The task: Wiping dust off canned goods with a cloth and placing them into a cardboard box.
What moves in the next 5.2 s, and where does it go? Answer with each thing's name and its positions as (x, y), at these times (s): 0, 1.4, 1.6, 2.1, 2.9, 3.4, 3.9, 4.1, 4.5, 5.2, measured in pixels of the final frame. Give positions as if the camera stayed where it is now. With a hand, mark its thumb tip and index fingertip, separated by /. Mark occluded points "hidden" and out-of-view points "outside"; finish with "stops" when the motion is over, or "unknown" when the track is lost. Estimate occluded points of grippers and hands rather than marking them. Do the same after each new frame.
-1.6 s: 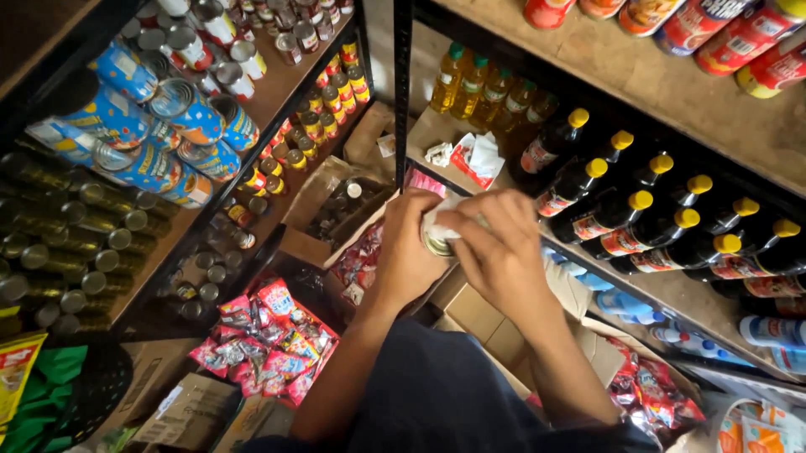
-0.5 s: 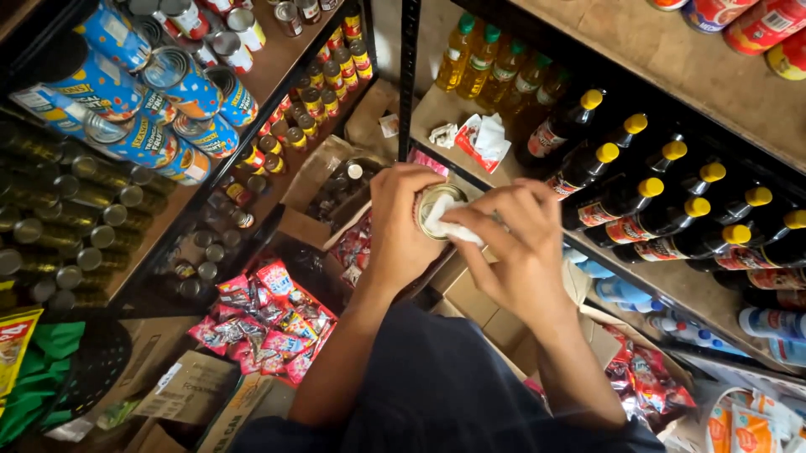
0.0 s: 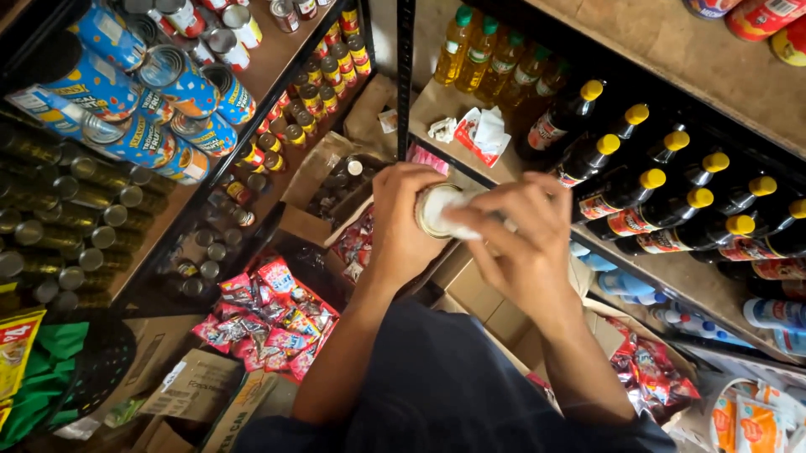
white and orange Century tuna can: (438, 210) (450, 216) (453, 218) (449, 226) (448, 207) (457, 220) (426, 192) (428, 184) (426, 186) (438, 195)
white wiping cloth: (451, 214) (452, 234) (452, 234) (466, 213) (466, 221) (480, 208) (506, 190) (498, 197) (457, 189) (454, 204)
left hand: (464, 203)/(444, 180) (467, 206)/(454, 191) (469, 210)/(461, 194) (476, 203)/(460, 189) (468, 194)/(452, 181) (485, 210)/(465, 191) (475, 202)/(438, 158) (402, 161)/(433, 155) (406, 165)/(440, 171) (428, 171)/(465, 176)
right hand: (456, 225)/(454, 220) (456, 242)/(457, 231) (454, 241)/(453, 230) (476, 211)/(464, 205) (461, 229)/(461, 219) (476, 209)/(476, 209) (503, 196)/(509, 185) (488, 202)/(499, 195) (452, 246)/(455, 194) (473, 228)/(465, 211)

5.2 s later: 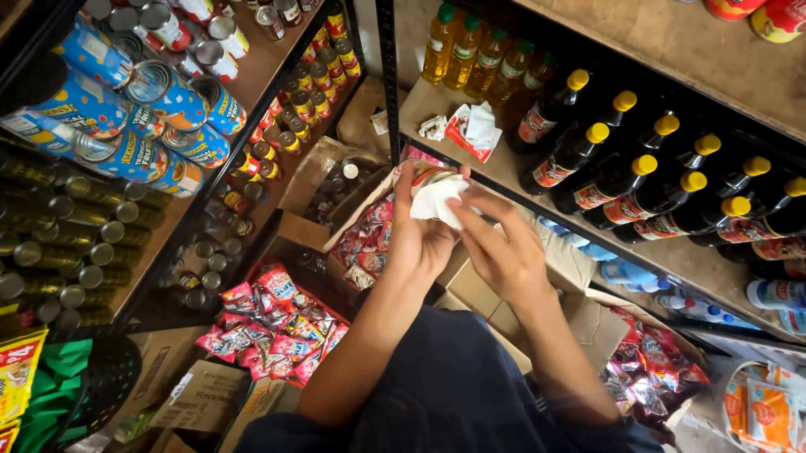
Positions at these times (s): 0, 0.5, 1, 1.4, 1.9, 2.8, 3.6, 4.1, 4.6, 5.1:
white and orange Century tuna can: (426, 191) (418, 183) (421, 204) (412, 194) (432, 207) (412, 185) (433, 179) stops
white wiping cloth: (440, 200) (470, 191) (475, 200) (469, 206) (485, 214) (442, 207) (438, 197) (444, 197) (444, 196) (458, 194)
left hand: (414, 167)/(453, 170) (414, 164)/(426, 159) (454, 216)/(421, 162) (454, 209)/(424, 163) (459, 226)/(443, 173) (395, 163)/(419, 160) (417, 164)/(455, 173) (398, 155)/(434, 164) (408, 153)/(445, 166) (408, 154)/(443, 165)
right hand: (460, 223)/(450, 207) (471, 203)/(476, 183) (483, 208)/(480, 194) (461, 232)/(467, 202) (463, 222)/(476, 211) (440, 229)/(434, 215) (446, 204)/(439, 201) (445, 206)/(453, 208) (449, 203)/(450, 202) (457, 199)/(466, 203)

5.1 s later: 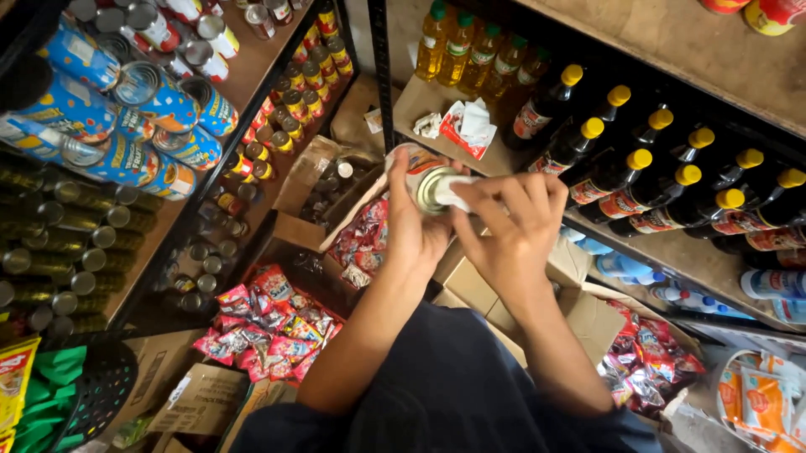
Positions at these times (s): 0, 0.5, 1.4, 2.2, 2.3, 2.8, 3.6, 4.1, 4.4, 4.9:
white and orange Century tuna can: (426, 180) (425, 178) (441, 174) (531, 197) (574, 213) outside (685, 320) (592, 293) (605, 291) (605, 291)
white wiping cloth: (453, 191) (457, 192) (444, 205) (501, 225) (532, 256) (555, 377) (549, 338) (526, 317) (541, 309) (581, 309)
left hand: (402, 151)/(439, 160) (403, 150)/(443, 161) (417, 152)/(447, 163) (490, 173)/(513, 193) (522, 197)/(531, 207) (591, 377)/(591, 317) (567, 331)/(575, 310) (534, 306)/(540, 294) (532, 303)/(538, 285) (582, 309)/(582, 299)
right hand: (452, 196)/(462, 200) (452, 198)/(465, 197) (444, 210)/(446, 208) (495, 228)/(500, 225) (522, 256)/(528, 252) (559, 379)/(551, 375) (549, 336)/(547, 337) (534, 315)/(531, 313) (547, 306)/(545, 304) (585, 306)/(582, 304)

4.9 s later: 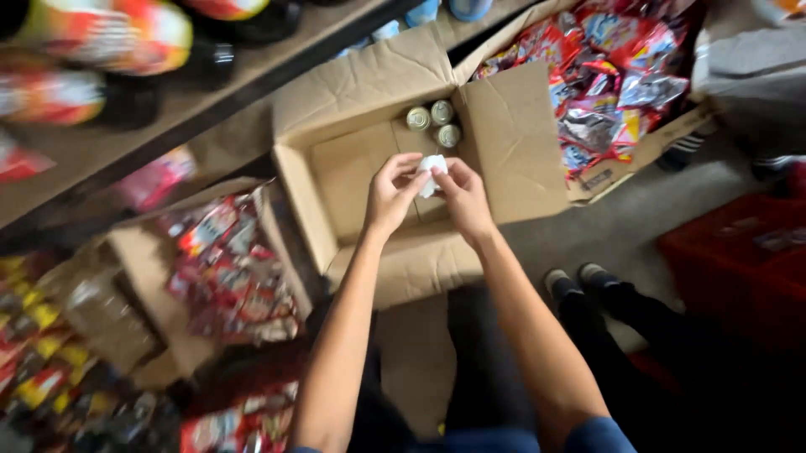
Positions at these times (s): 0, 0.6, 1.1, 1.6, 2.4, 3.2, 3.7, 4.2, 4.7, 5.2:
white wiping cloth: (432, 174) outside hidden hidden hidden hidden outside hidden hidden hidden
left hand: (431, 174)/(422, 155) outside unknown
right hand: (427, 168)/(425, 167) outside/(314, 433) unknown

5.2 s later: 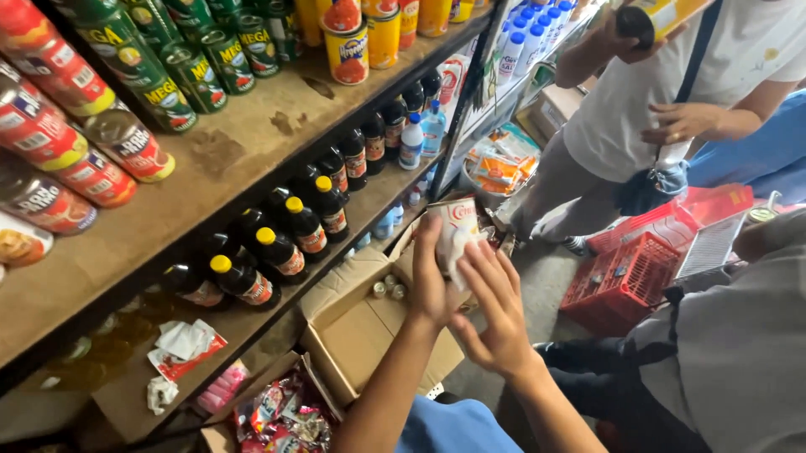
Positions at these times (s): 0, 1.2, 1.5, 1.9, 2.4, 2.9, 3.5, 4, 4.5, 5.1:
white wiping cloth: (458, 255) (378, 244) (354, 232) (355, 229) (351, 238) (365, 212) (412, 199) (432, 215) (447, 203) (413, 207)
white and orange Century tuna can: (456, 235) (380, 230) (361, 228) (361, 233) (354, 215) (370, 201) (412, 201) (426, 206) (436, 219) (409, 207)
left hand: (436, 223)/(458, 221) (367, 216)/(378, 215) (346, 214)/(364, 211) (345, 217)/(370, 214) (337, 203)/(346, 207) (356, 193)/(367, 195) (399, 189)/(410, 188) (416, 192)/(431, 183) (434, 197)/(446, 195) (393, 191)/(411, 194)
right hand: (454, 320)/(463, 262) (364, 300)/(379, 249) (342, 294)/(357, 242) (341, 291)/(355, 239) (341, 293)/(352, 247) (354, 271)/(370, 223) (395, 265)/(411, 214) (417, 261)/(432, 213) (428, 258)/(446, 204) (411, 280)/(421, 224)

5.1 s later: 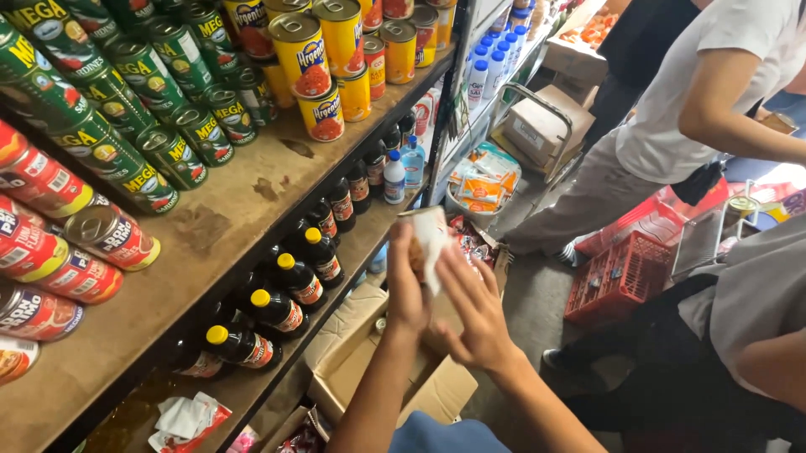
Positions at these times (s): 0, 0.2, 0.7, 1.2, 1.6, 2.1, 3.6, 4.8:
white wiping cloth: (432, 249) (452, 250) (430, 262) (435, 264) (432, 266) (431, 239) (419, 285) (442, 293)
white and orange Century tuna can: (424, 243) (441, 260) (426, 252) (425, 257) (421, 256) (430, 269) (412, 257) (432, 270)
left hand: (407, 229)/(425, 228) (425, 240)/(439, 226) (407, 240)/(417, 224) (411, 241)/(419, 253) (409, 244)/(412, 247) (408, 252)/(427, 232) (399, 243)/(402, 248) (416, 253)/(421, 240)
right hand: (440, 325)/(442, 265) (443, 319)/(454, 252) (434, 333)/(439, 274) (439, 331)/(439, 278) (437, 332)/(433, 281) (431, 316)/(425, 256) (426, 344)/(426, 289) (455, 345)/(445, 291)

